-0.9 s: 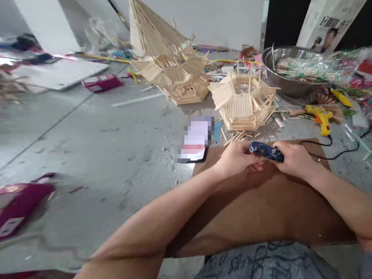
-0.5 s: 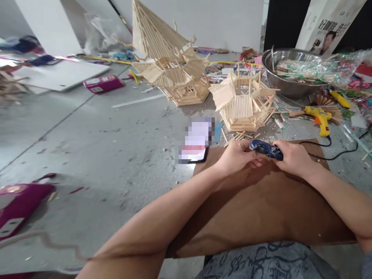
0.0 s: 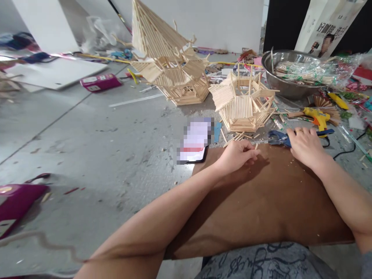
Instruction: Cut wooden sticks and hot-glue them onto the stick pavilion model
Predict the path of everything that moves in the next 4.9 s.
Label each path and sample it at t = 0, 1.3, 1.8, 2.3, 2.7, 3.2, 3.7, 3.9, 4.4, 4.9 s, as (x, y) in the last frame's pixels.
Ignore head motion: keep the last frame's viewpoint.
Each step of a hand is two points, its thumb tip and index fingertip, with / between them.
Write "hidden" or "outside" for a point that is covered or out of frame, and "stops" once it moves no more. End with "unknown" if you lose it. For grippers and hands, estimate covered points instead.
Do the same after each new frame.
blue ratchet cutter: (282, 139) (277, 146) (270, 150) (268, 152) (268, 153) stops
left hand: (260, 153)/(254, 158) (262, 154)/(259, 158) (260, 153)/(258, 157) (256, 158)/(258, 161) (258, 159)/(259, 162) (259, 160)/(259, 162) (257, 161)/(261, 160) (256, 162)/(261, 160) (260, 162)/(261, 162) (260, 162)/(262, 160)
right hand: (294, 142)/(289, 132) (277, 153)/(275, 142) (276, 159)/(270, 146) (274, 161)/(269, 148) (273, 162)/(269, 149) (271, 161)/(270, 150) (271, 162)/(269, 149) (272, 162)/(269, 150) stops

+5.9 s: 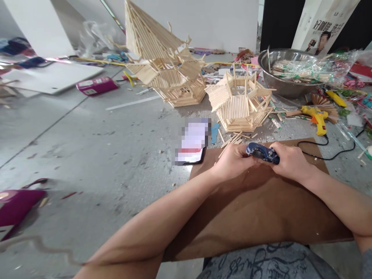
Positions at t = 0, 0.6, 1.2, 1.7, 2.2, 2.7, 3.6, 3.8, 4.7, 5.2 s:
blue ratchet cutter: (264, 153) (264, 154) (268, 147) (272, 142) (274, 145) stops
short wooden stick: (254, 152) (253, 152) (256, 152) (244, 133) (240, 132) (235, 129) (220, 118) stops
left hand: (259, 163)/(259, 164) (256, 164)/(255, 164) (260, 159)/(256, 165) (249, 140)/(249, 145) (242, 139)/(240, 148) (238, 133)/(236, 138) (224, 119)/(217, 125) stops
right hand: (270, 159)/(271, 152) (270, 160)/(269, 150) (271, 154)/(275, 147) (270, 148)/(277, 132) (240, 130)/(243, 131) (230, 125)/(236, 128) (251, 122)/(251, 122) (260, 114)/(259, 116) (270, 109)/(268, 112) (267, 111)/(267, 115)

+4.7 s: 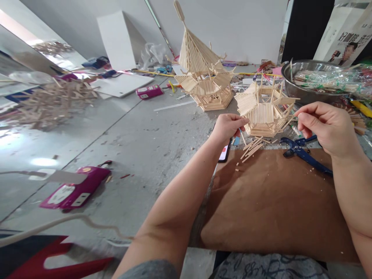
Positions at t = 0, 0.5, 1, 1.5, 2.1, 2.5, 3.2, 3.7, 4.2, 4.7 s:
blue ratchet cutter: (299, 150) (299, 150) (299, 150) (299, 150) (299, 150) (299, 150) (299, 144) (298, 141) (302, 148) (295, 146)
short wooden stick: (248, 120) (247, 120) (247, 120) (246, 120) (269, 142) (282, 153) (273, 143) (274, 143) (276, 143) (277, 144)
left hand: (249, 120)/(245, 126) (248, 121)/(244, 126) (248, 120)/(246, 124) (247, 120)/(245, 125) (268, 145)/(266, 147) (283, 158)/(280, 164) (270, 146)/(269, 154) unknown
right hand: (298, 115)/(296, 118) (296, 117)/(294, 121) (294, 118)/(292, 121) (292, 120)/(291, 124) (273, 144)/(271, 139) (284, 153)/(283, 156) (304, 152)/(307, 150) (301, 161)/(304, 158) (293, 168)/(284, 153) (294, 152)/(297, 138)

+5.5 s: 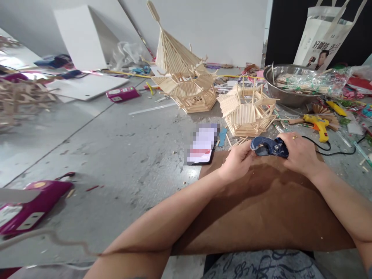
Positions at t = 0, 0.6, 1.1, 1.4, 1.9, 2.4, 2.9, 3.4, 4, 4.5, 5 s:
short wooden stick: (256, 147) (255, 148) (255, 148) (255, 148) (260, 145) (229, 123) (230, 122) (231, 120) (231, 119) stops
left hand: (256, 149)/(255, 158) (257, 150)/(257, 157) (256, 151)/(257, 158) (255, 152)/(257, 158) (259, 148)/(258, 157) (230, 123)/(230, 130) (230, 122)/(230, 127) (231, 121)/(230, 127) (231, 120)/(229, 127) (230, 120)/(229, 126) (227, 119)/(227, 125)
right hand: (273, 153)/(277, 138) (274, 152)/(277, 138) (276, 151)/(277, 139) (275, 152)/(277, 141) (280, 148)/(282, 139) (281, 148)/(282, 141) (281, 149)/(280, 142) (280, 150)/(280, 142) (274, 151)/(279, 141) (271, 152)/(275, 138) (271, 152)/(274, 138)

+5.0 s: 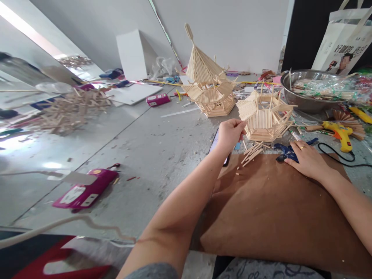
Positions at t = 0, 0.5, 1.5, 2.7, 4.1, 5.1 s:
short wooden stick: (246, 122) (248, 125) (248, 126) (247, 125) (247, 125) (260, 134)
left hand: (245, 123)/(245, 129) (247, 126)/(246, 130) (247, 126)/(245, 130) (247, 127)/(248, 131) (247, 126)/(248, 131) (260, 138)/(259, 144)
right hand: (286, 158)/(290, 143) (286, 158)/(290, 144) (286, 158)/(290, 143) (286, 158)/(290, 143) (286, 158)/(290, 143) (297, 156)/(292, 140)

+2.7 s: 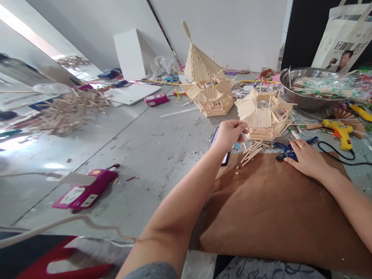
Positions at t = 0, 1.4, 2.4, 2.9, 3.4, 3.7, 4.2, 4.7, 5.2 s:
short wooden stick: (246, 124) (246, 124) (259, 133) (273, 154) (270, 157) (270, 157) (271, 157) (258, 134) (246, 124)
left hand: (246, 125)/(247, 130) (246, 124)/(247, 130) (259, 136)/(258, 143) (275, 156)/(267, 165) (272, 158)/(268, 166) (268, 161)/(268, 167) (276, 157)/(268, 166) (260, 135)/(257, 140) (246, 124)/(244, 131)
right hand: (285, 157)/(290, 142) (286, 157)/(289, 142) (297, 155)/(292, 138) (288, 161)/(285, 147) (284, 164)/(285, 151) (285, 164)/(287, 153) (285, 164)/(289, 155) (296, 153)/(297, 144) (295, 156)/(294, 146)

